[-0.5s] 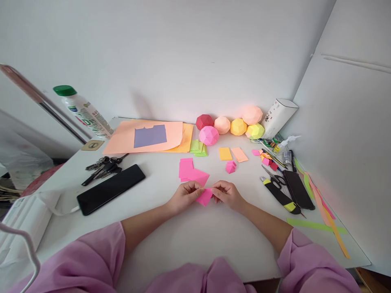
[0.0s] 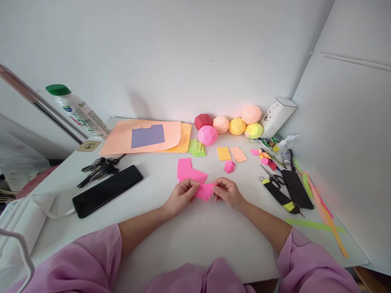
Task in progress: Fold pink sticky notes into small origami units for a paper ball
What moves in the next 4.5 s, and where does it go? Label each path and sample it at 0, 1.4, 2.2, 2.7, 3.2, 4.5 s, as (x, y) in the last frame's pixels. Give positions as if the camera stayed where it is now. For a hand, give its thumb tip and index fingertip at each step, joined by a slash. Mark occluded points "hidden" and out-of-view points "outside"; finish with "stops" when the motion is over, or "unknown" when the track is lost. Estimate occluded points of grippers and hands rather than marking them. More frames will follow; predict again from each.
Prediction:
left hand: (198, 184)/(196, 191) (204, 194)/(203, 190) (205, 196)/(209, 188) (204, 196)/(209, 191) (205, 197)/(211, 193) (206, 195)/(206, 202)
right hand: (213, 188)/(212, 188) (208, 197)/(207, 194) (210, 195)/(212, 196) (210, 193)/(210, 190) (210, 194)/(210, 193) (214, 186)/(211, 193)

